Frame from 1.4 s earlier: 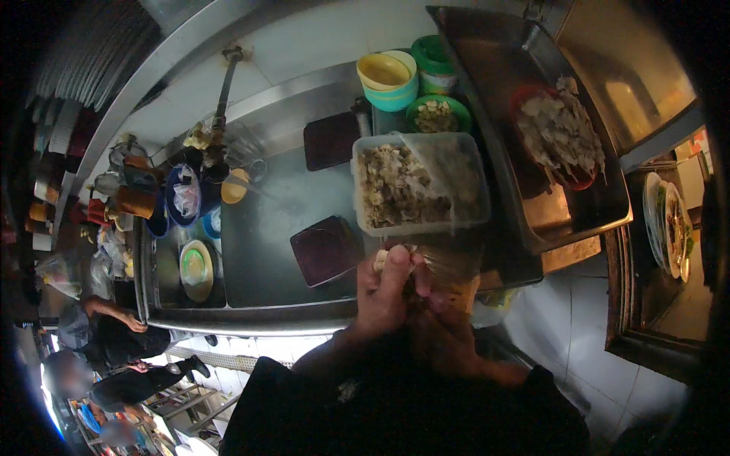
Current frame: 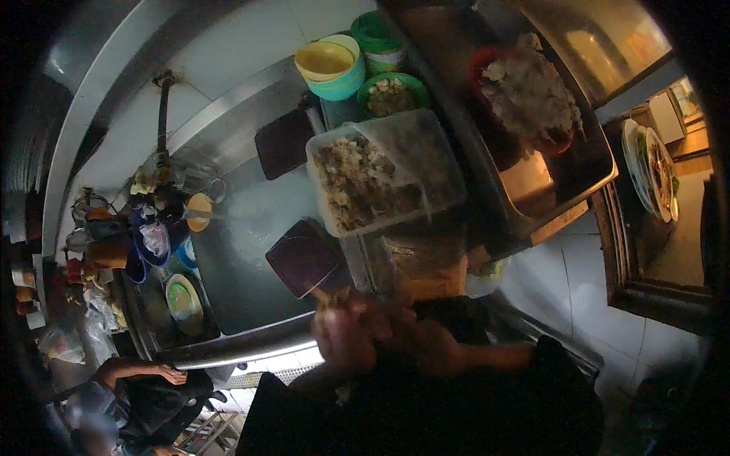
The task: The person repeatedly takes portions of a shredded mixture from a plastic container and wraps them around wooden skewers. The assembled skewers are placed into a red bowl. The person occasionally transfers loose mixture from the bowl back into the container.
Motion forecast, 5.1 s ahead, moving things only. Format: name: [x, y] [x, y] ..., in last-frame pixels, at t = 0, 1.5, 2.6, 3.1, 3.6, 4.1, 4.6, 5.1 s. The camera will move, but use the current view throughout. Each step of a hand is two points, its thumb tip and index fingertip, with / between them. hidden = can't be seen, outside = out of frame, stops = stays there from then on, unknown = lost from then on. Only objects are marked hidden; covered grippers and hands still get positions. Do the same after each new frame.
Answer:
wooden skewer with meat: [348, 311] [387, 235] [438, 213] [432, 217] [412, 223] [395, 242] [399, 251] [394, 264]
piece of pale meat: hidden hidden hidden hidden [346, 166] [336, 188] [350, 205] [346, 222]
left hand: [367, 288]/[383, 287] [318, 170]/[335, 161] [369, 198]/[372, 186] [391, 190]/[400, 178] [353, 177]/[355, 164] [341, 190]/[346, 171] [345, 193]/[370, 196] [336, 215]/[364, 221]
right hand: [390, 343]/[382, 330] [411, 268]/[411, 262] [449, 253]/[450, 242] [447, 253]/[446, 241] [429, 263]/[428, 250] [420, 270]/[416, 271] [423, 278]/[423, 280] [420, 295]/[419, 299]

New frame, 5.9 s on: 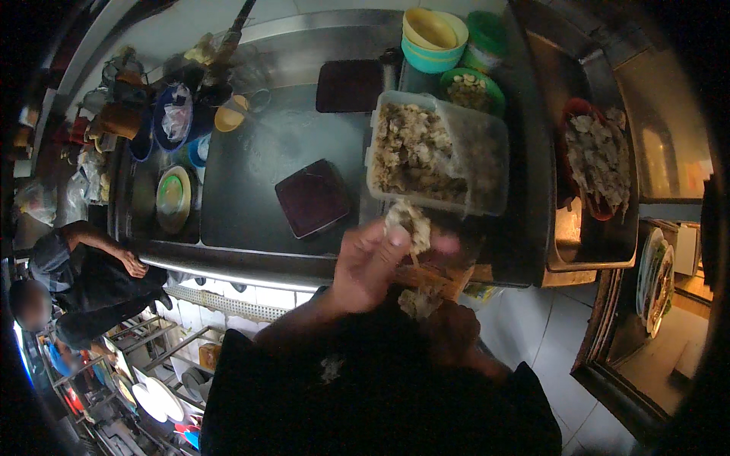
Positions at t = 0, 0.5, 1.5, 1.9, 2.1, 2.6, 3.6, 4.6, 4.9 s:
wooden skewer with meat: [417, 274] [404, 286] [420, 223] [410, 218] [408, 223] [430, 243] [439, 210] [431, 254] [422, 261]
piece of pale meat: [408, 225] [387, 227] [425, 208] [411, 212] [411, 205] [439, 235] [440, 203] hidden hidden
piece of pale meat: hidden hidden hidden hidden hidden hidden [440, 141] [417, 184] [409, 199]
left hand: [400, 224]/[431, 233] [379, 219]/[425, 248] [432, 261]/[441, 245] [425, 234]/[445, 229] [410, 201]/[439, 205] [445, 241]/[450, 239] [443, 126]/[454, 128] [428, 177]/[435, 190] [422, 191]/[432, 201]
right hand: [419, 321]/[425, 317] [421, 318]/[420, 312] [431, 268]/[426, 254] [417, 275]/[414, 276] [411, 279]/[415, 265] [418, 295]/[421, 290] [445, 265]/[445, 254] [435, 304]/[436, 300] [424, 304]/[423, 302]

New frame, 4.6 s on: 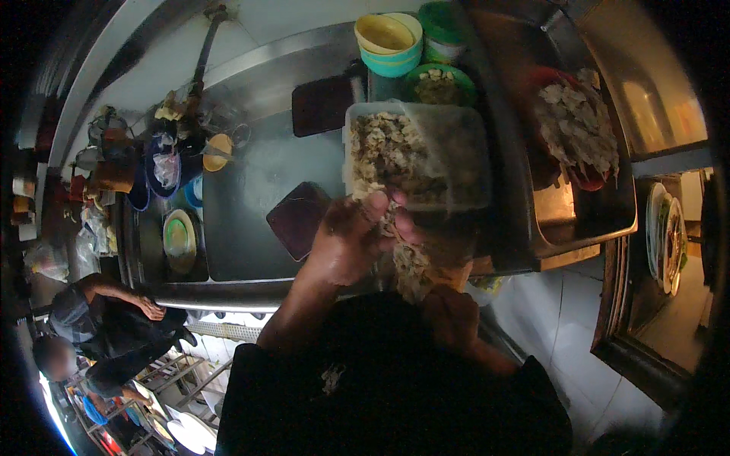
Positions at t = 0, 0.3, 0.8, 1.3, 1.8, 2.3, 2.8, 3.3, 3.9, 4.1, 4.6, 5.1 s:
wooden skewer with meat: [408, 262] [402, 270] [398, 272] [407, 342] [375, 305] [380, 317] [382, 312] [342, 236] [387, 240] [391, 247] [386, 197] [491, 192]
piece of pale meat: [374, 201] [367, 217] [352, 219] [282, 363] [237, 330] [248, 345] [263, 330] [299, 197] [365, 198] [368, 205] [374, 168] [475, 148]
left hand: [381, 192]/[397, 201] [376, 208]/[393, 213] [364, 216]/[384, 219] [276, 364]/[330, 362] [219, 319]/[251, 307] [234, 340]/[276, 339] [259, 337]/[304, 329] [293, 192]/[328, 180] [367, 191]/[388, 196] [374, 196]/[395, 201] [410, 224]/[418, 196] [319, 171]/[367, 150]
right hand: [427, 307]/[427, 304] [419, 309]/[419, 307] [421, 314]/[420, 301] [373, 233]/[373, 223] [332, 235]/[332, 227] [331, 242]/[332, 236] [338, 243]/[340, 239] [385, 275]/[379, 289] [398, 292]/[395, 291] [401, 296]/[402, 287] [412, 281]/[414, 275] [501, 268]/[500, 265]

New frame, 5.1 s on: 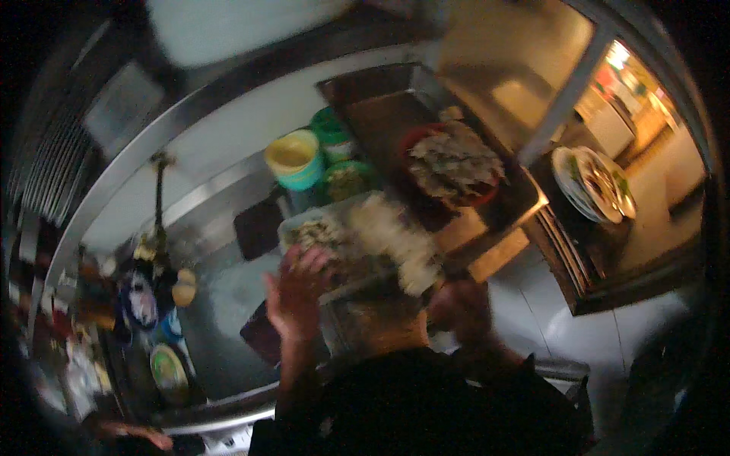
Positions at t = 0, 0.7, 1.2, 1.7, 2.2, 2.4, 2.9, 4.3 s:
wooden skewer with meat: [399, 245] [448, 161] [448, 161] [448, 161] [448, 161] [448, 161] [448, 161] hidden
plastic bag of wooden skewers: [386, 321] [386, 321] [389, 321] [382, 323] [377, 321] [370, 323] [366, 335] [384, 327]
left hand: [268, 275]/[299, 251] [288, 286]/[293, 283] [261, 283]/[264, 281] [334, 328]/[334, 323] [340, 336]/[340, 333] [331, 335]/[331, 331] stops
right hand: [435, 296]/[434, 295] [506, 179]/[500, 174] [399, 324]/[396, 309] [374, 341]/[369, 328] [364, 332]/[363, 320] [361, 332]/[356, 322] [350, 324]/[351, 323] [360, 338]/[360, 329]

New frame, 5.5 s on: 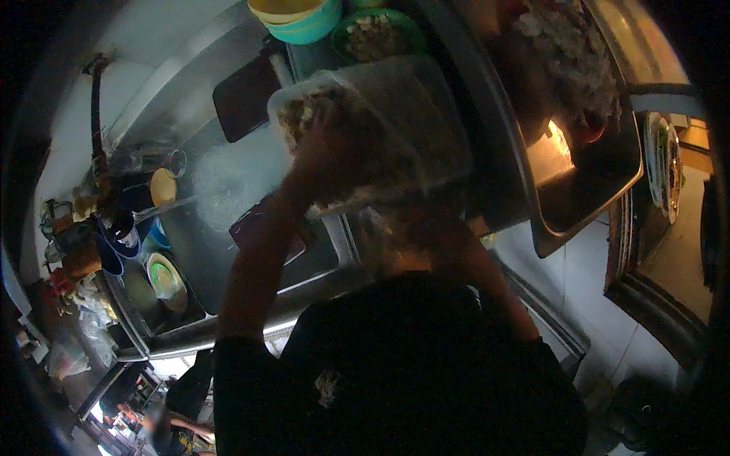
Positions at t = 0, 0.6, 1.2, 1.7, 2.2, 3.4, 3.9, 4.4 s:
wooden skewer: hidden hidden [389, 233] [391, 233] [389, 234] [350, 98] [290, 91] [345, 56]
left hand: [369, 147]/[370, 127] [337, 140]/[351, 121] [345, 164]/[352, 143] [340, 156]/[345, 134] [364, 156]/[365, 133] [370, 135]/[334, 106] [379, 128]/[343, 105] [338, 130]/[323, 104]
right hand: [432, 233]/[429, 211] [435, 227]/[431, 210] [412, 260]/[406, 249] [421, 246]/[415, 230] [413, 237]/[412, 222] [352, 115]/[354, 102] [306, 98]/[303, 91] [333, 81]/[327, 70]

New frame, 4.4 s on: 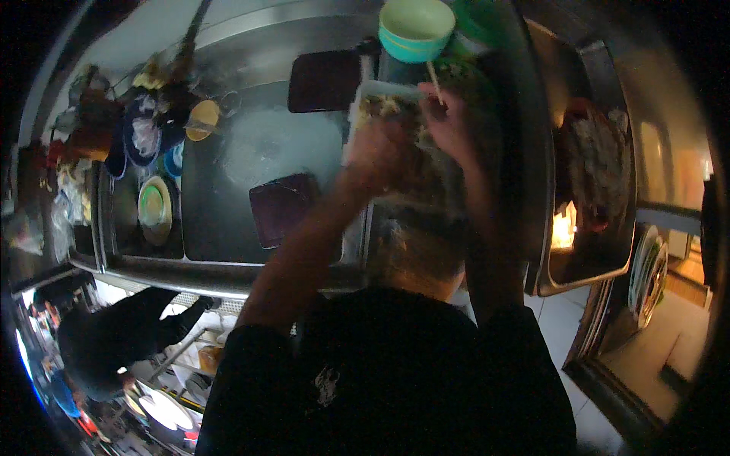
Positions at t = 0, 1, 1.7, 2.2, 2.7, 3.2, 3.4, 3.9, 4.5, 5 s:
wooden skewer: [437, 88] hidden [417, 210] [409, 232] [414, 270] [413, 287] [420, 289] [388, 220] [451, 213] [442, 209]
piece of pale meat: hidden hidden [406, 147] [395, 180] [376, 207] [393, 259] [409, 263] [399, 245] [454, 238] [443, 227]
left hand: [397, 144]/[395, 117] [405, 174]/[424, 159] [397, 119]/[422, 132] [375, 157]/[403, 162] [370, 197]/[401, 200] [396, 250]/[427, 253] [413, 260]/[431, 257] [403, 246]/[423, 244] [381, 176]/[382, 165] [391, 112]/[390, 101]
right hand: [419, 102]/[417, 91] [456, 239]/[458, 223] [435, 261]/[441, 249] [425, 276]/[422, 268] [425, 294]/[422, 282] [414, 310]/[419, 294] [417, 305]/[421, 287] [415, 297]/[409, 279] [444, 262]/[443, 258] [439, 264]/[441, 246]

